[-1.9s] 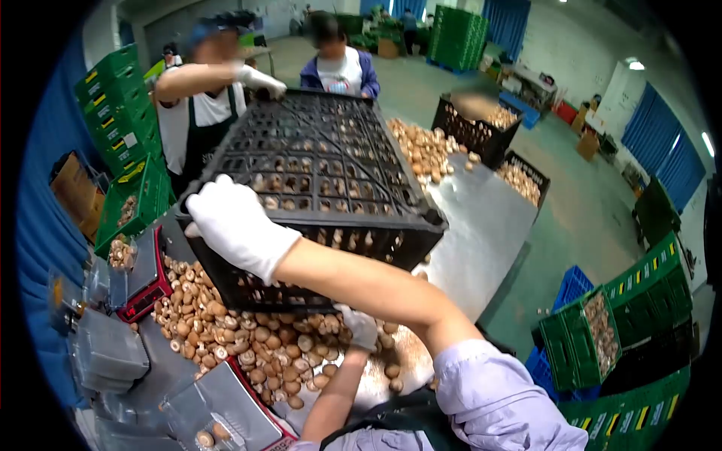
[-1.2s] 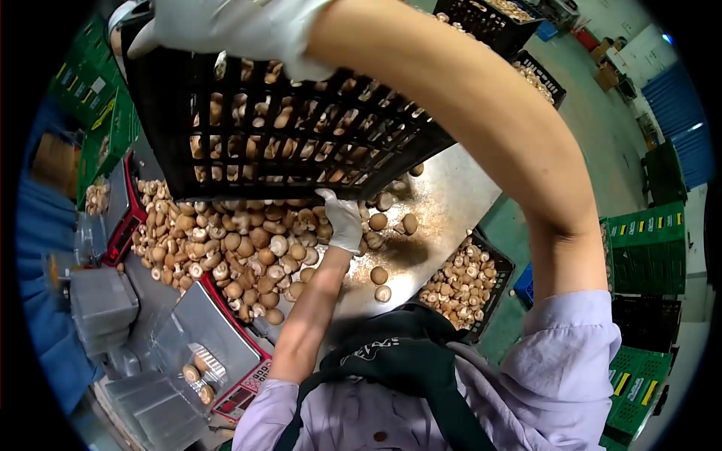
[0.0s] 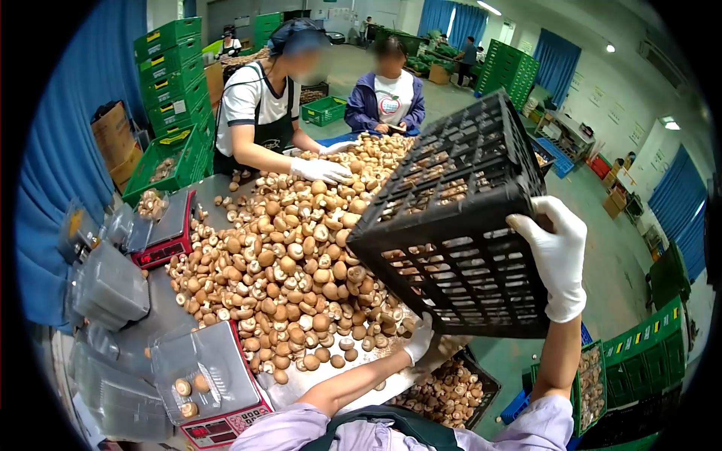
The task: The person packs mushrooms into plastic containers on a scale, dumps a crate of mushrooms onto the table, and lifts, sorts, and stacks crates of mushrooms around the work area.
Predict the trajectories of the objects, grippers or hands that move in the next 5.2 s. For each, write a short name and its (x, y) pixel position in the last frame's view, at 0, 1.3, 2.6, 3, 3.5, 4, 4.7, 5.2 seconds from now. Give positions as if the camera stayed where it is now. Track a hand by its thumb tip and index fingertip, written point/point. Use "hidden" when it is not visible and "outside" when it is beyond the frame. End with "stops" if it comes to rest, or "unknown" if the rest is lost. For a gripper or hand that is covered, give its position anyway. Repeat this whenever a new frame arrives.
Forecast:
black plastic crate: (457, 225) (549, 292) outside outside outside outside outside outside
left hand: (441, 315)/(470, 320) (491, 269)/(477, 272) (554, 444)/(542, 440) outside outside (444, 433)/(440, 427) (420, 402)/(420, 398) (409, 378)/(396, 364)
right hand: (510, 221)/(531, 216) (641, 317)/(631, 317) outside outside outside outside (463, 439)/(461, 440) (428, 428)/(443, 421)

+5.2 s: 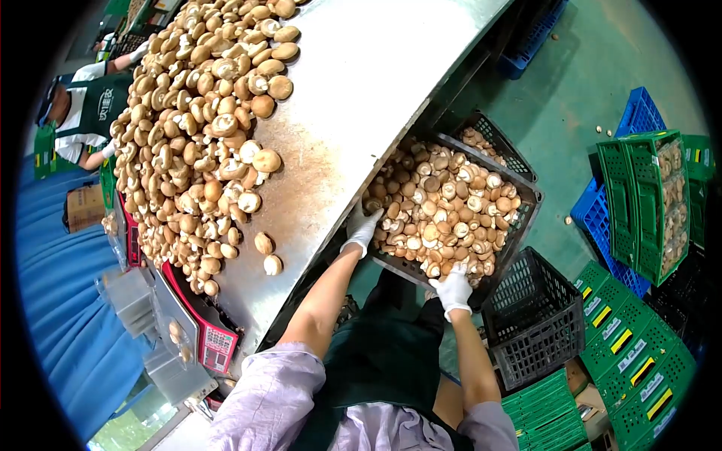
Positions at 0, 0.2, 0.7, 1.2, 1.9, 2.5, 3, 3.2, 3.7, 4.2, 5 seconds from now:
black plastic crate: (532, 318) (532, 318) (532, 318) (532, 318) (532, 318) (540, 326) (539, 331) (539, 332) (538, 324) (545, 325) (568, 275)
left hand: (379, 210)/(357, 193) (391, 194)/(372, 172) (397, 213)/(395, 186) (387, 220)/(385, 189) (368, 191)/(362, 182) (351, 299)/(351, 292) (270, 244)/(257, 236) (251, 242)/(240, 235) (310, 251)/(295, 236) (308, 245)/(293, 232) (373, 149)/(347, 124)
right hand: (433, 279)/(457, 263) (438, 272)/(457, 259) (442, 236)/(467, 217) (404, 201)/(425, 181) (454, 245)/(453, 234) (500, 330)/(501, 326) (516, 357)/(516, 353) (520, 357)/(520, 353) (508, 352)/(515, 340) (514, 351)/(512, 351) (497, 246)/(494, 250)

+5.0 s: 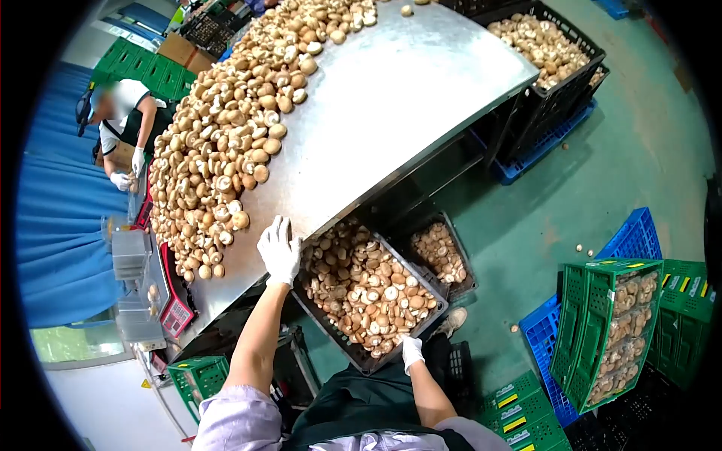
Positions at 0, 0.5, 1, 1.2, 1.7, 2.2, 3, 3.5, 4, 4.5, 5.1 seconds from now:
black crate of mushrooms: (367, 293) (387, 293) (391, 294) (390, 295) (389, 299) (441, 320) (653, 262) (683, 153) (683, 107) hidden (611, 14)
left hand: (297, 239)/(285, 219) (296, 239)/(284, 218) (344, 290)/(341, 277) (316, 257)/(308, 248) (313, 259)/(305, 259) (334, 310)/(332, 324) (579, 166)/(574, 178) (639, 82)/(633, 89) (647, 67)/(641, 71) (620, 31)/(620, 38) (593, 20)/(597, 27)
right hand: (399, 332)/(400, 334) (439, 326)/(438, 326) (448, 326)/(449, 324) (449, 328)/(448, 330) (449, 333)/(450, 337) (526, 343)/(526, 351) (680, 349)/(678, 350) unknown

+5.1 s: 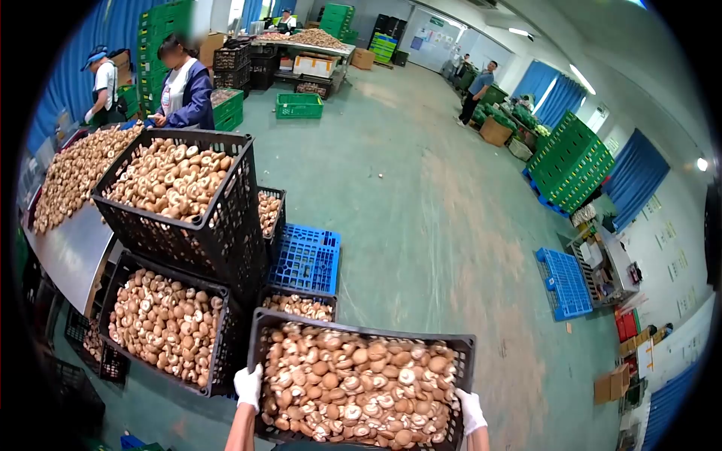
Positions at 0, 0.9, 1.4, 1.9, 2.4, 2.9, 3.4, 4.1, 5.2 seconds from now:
black crate of mushrooms: (359, 383) hidden hidden (293, 348) (295, 325) (299, 326) (301, 320) (302, 323) (297, 317)

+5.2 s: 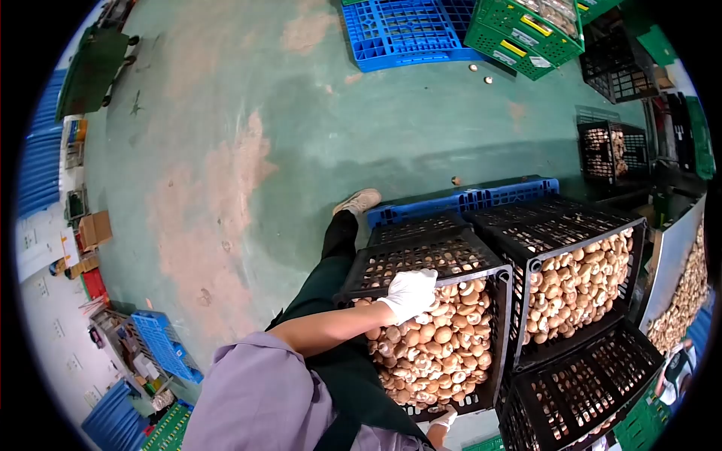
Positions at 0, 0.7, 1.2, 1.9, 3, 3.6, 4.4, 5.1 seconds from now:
black crate of mushrooms: (432, 342) (430, 330) (436, 347) (441, 360) stops
left hand: (433, 294)/(428, 283) (435, 292)/(427, 278) (436, 292)/(426, 279) (434, 75)/(432, 78) (654, 208)/(653, 208) (637, 229)/(637, 235) (626, 224)/(623, 234) (616, 225)/(614, 225)
right hand: (447, 405)/(445, 405) (447, 406)/(444, 409) (460, 366)/(467, 371) (476, 262)/(469, 279) (565, 278)/(553, 288) (609, 290)/(602, 304) (574, 291)/(566, 296) (513, 318)/(510, 319)

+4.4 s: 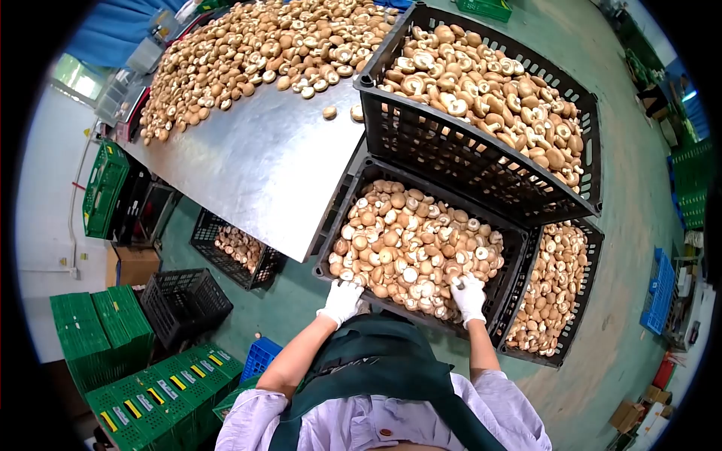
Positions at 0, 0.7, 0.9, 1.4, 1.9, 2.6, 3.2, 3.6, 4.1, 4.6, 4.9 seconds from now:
black crate of mushrooms: (415, 248) (420, 252) (419, 249) (414, 256) (401, 277) (400, 279) (407, 291) (420, 299) (409, 292) (400, 284) (380, 276)
left hand: (360, 302)/(361, 288) (359, 289)/(359, 287) (359, 289)/(360, 287) (351, 297)/(352, 294) (334, 312)/(336, 308) (310, 271)/(306, 272) (306, 301)/(303, 298) (293, 318)/(287, 311) (259, 332)/(251, 323) (250, 360)/(245, 351) (247, 372)/(240, 365)
right hand: (453, 285)/(458, 282) (498, 282)/(499, 280) (500, 280)/(499, 281) (493, 299)/(495, 294) (475, 323)/(478, 318) (485, 311)/(478, 320) (503, 316)/(499, 323) (534, 339)/(532, 342) (536, 373)/(533, 371) (546, 361)/(541, 355) (543, 322)/(540, 318)

